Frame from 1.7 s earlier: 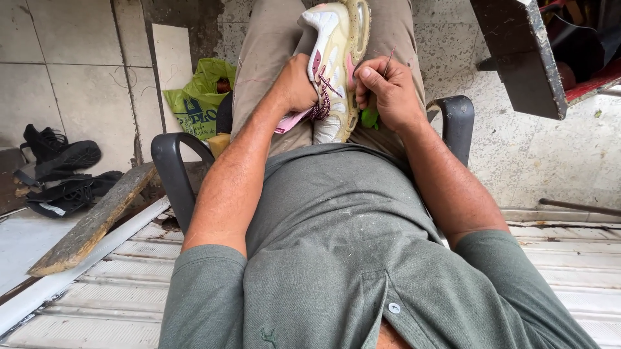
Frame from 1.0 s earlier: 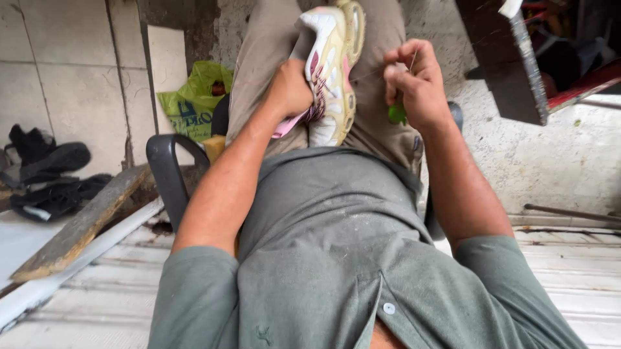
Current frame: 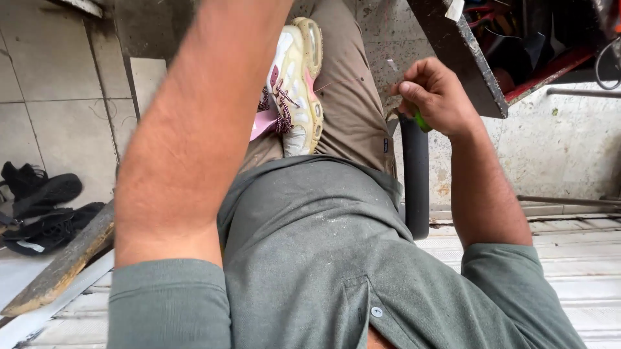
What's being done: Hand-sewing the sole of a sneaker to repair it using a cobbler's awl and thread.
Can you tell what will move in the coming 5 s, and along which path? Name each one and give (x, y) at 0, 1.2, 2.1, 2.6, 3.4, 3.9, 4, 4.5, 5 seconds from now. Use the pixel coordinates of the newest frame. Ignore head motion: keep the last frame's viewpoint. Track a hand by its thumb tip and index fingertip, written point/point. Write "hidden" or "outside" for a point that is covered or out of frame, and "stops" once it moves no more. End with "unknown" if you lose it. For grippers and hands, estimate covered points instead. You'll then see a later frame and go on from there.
green-handled cobbler's awl: (415, 109) (405, 107) (357, 118) (356, 117) (349, 114) (343, 116) (343, 116) (336, 117) (333, 117)
right hand: (399, 90)/(409, 80) (401, 115)/(395, 99) (349, 127)/(344, 108) (349, 125)/(344, 109) (341, 116)/(328, 110) (337, 121)/(318, 111) (335, 122)/(318, 111) (326, 123)/(312, 111) (320, 121)/(311, 111)

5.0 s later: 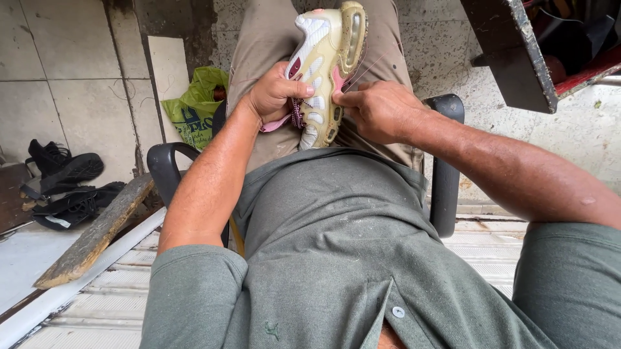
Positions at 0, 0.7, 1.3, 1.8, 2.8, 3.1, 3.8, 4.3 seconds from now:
green-handled cobbler's awl: (355, 105) (350, 103) (355, 105) (358, 104) (368, 109) (416, 121) (381, 117) (360, 133)
pink sewing thread: (353, 76) hidden hidden hidden hidden hidden (243, 91) hidden
left hand: (314, 94)/(325, 82) (289, 77)/(310, 74) (326, 105)/(325, 91) (327, 105)/(328, 89) (332, 102)/(331, 96) (328, 98)/(326, 85) (223, 77)/(227, 78) (228, 79)/(216, 77)
right hand: (341, 109)/(332, 98) (342, 114)/(342, 100) (354, 112)/(341, 96) (362, 114)/(342, 94) (372, 118)/(355, 104) (410, 128)/(400, 118) (371, 100)/(374, 100) (363, 109)/(365, 106)

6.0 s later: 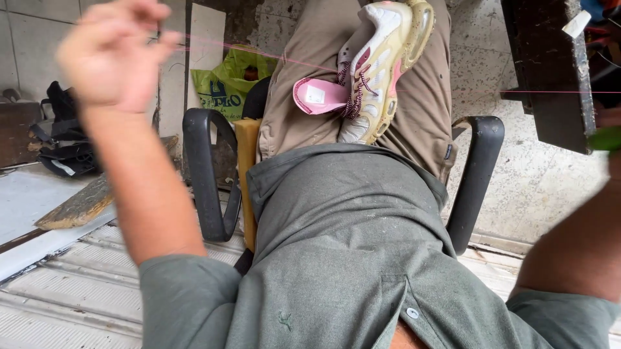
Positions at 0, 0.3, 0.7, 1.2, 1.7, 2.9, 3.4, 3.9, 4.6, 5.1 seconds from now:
white, cream and pink sneaker: (381, 70) (381, 70) (384, 69) (383, 72) (384, 69) (483, 48) stops
green-handled cobbler's awl: (605, 138) (513, 121) (411, 103) (438, 131) (461, 138) (486, 124) (499, 112) (518, 118) (527, 115) (509, 121)
pink sewing thread: (262, 54) (565, 108) (549, 105) (521, 99) (490, 94) (495, 74) hidden hidden (500, 80) (491, 67)
left hand: (121, 33)/(129, 32) (117, 48)/(92, 30) (358, 61)/(356, 47) (362, 91)/(368, 83) (368, 89)/(368, 74) (486, 56)/(471, 75) unknown

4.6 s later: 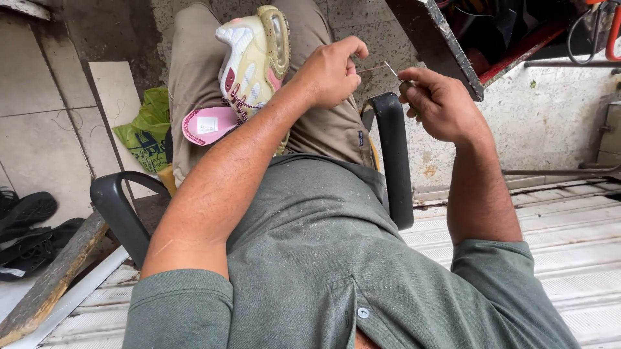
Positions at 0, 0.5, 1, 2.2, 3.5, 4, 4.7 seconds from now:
white, cream and pink sneaker: (254, 76) (254, 76) (254, 76) (235, 98) (230, 100) (233, 97) (236, 97)
green-handled cobbler's awl: (411, 89) (401, 98) (379, 109) (322, 112) (310, 103) (308, 105) (305, 112)
pink sewing thread: (371, 69) (362, 57) (290, 90) (290, 90) (290, 90) hidden hidden
left hand: (348, 75)/(364, 60) (334, 12)/(321, 29) (219, 10)/outside (266, 115)/(263, 87) (263, 114)/(266, 95) stops
right hand: (407, 88)/(398, 79) (395, 105)/(390, 90) (378, 114)/(368, 98) (314, 120)/(304, 105) (305, 103)/(290, 101) (302, 103)/(281, 104) (297, 116)/(280, 107)

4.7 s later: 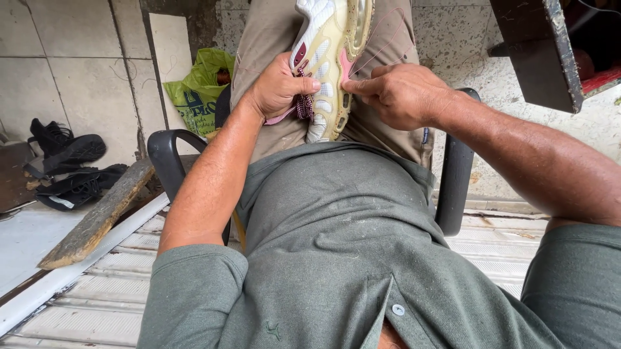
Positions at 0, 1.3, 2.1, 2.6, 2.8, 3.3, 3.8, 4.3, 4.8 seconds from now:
white, cream and pink sneaker: (328, 66) (330, 65) (337, 64) (337, 63) (337, 64) (347, 67) (348, 70) (332, 63) (319, 65)
green-handled cobbler's awl: (369, 93) (360, 88) (370, 93) (369, 95) (368, 95) (383, 103) (392, 110) (447, 104) (397, 111)
pink sewing thread: hidden hidden hidden hidden hidden hidden (368, 100) (437, 79) (272, 76)
left hand: (322, 87)/(330, 67) (280, 67)/(312, 53) (332, 96)/(330, 78) (344, 92)/(338, 77) (342, 94)/(337, 79) (344, 102)/(346, 89) (339, 102)/(343, 88) (287, 81)/(299, 78) (236, 63)/(237, 68)
right hand: (360, 96)/(342, 84) (350, 100)/(345, 86) (370, 103)/(351, 83) (369, 102)/(354, 89) (362, 106)/(355, 93) (384, 114)/(364, 97) (386, 130)/(386, 111) (433, 117)/(433, 97) (389, 122)/(387, 102)

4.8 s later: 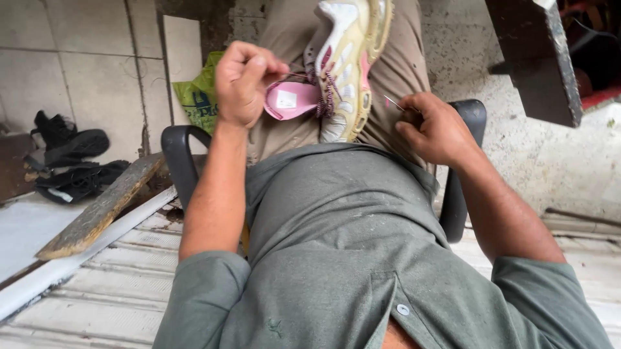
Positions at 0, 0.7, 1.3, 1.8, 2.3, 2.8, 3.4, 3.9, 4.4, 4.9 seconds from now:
green-handled cobbler's awl: (411, 115) (410, 116) (411, 118) (451, 120) (437, 118) (414, 116) (363, 138) stops
pink sewing thread: (297, 74) (277, 60) (288, 69) (296, 75) (266, 65) (266, 65) (273, 68) (256, 80) (255, 66) (266, 86)
left hand: (264, 59)/(265, 64) (235, 37)/(229, 42) (227, 86)/(242, 96) (273, 72)/(272, 79) (223, 53)/(224, 61) (221, 59)/(224, 65) (239, 57)/(237, 68) (235, 59)/(236, 68) (233, 61)/(234, 71) (241, 92)/(244, 71)
right hand: (403, 126)/(402, 107) (400, 125)/(401, 112) (403, 127)/(404, 113) (436, 129)/(441, 115) (423, 121)/(430, 110) (401, 115)/(414, 93) (318, 89)/(315, 81) (272, 90)/(272, 84) (279, 62)/(277, 59) (252, 7)/(268, 22)

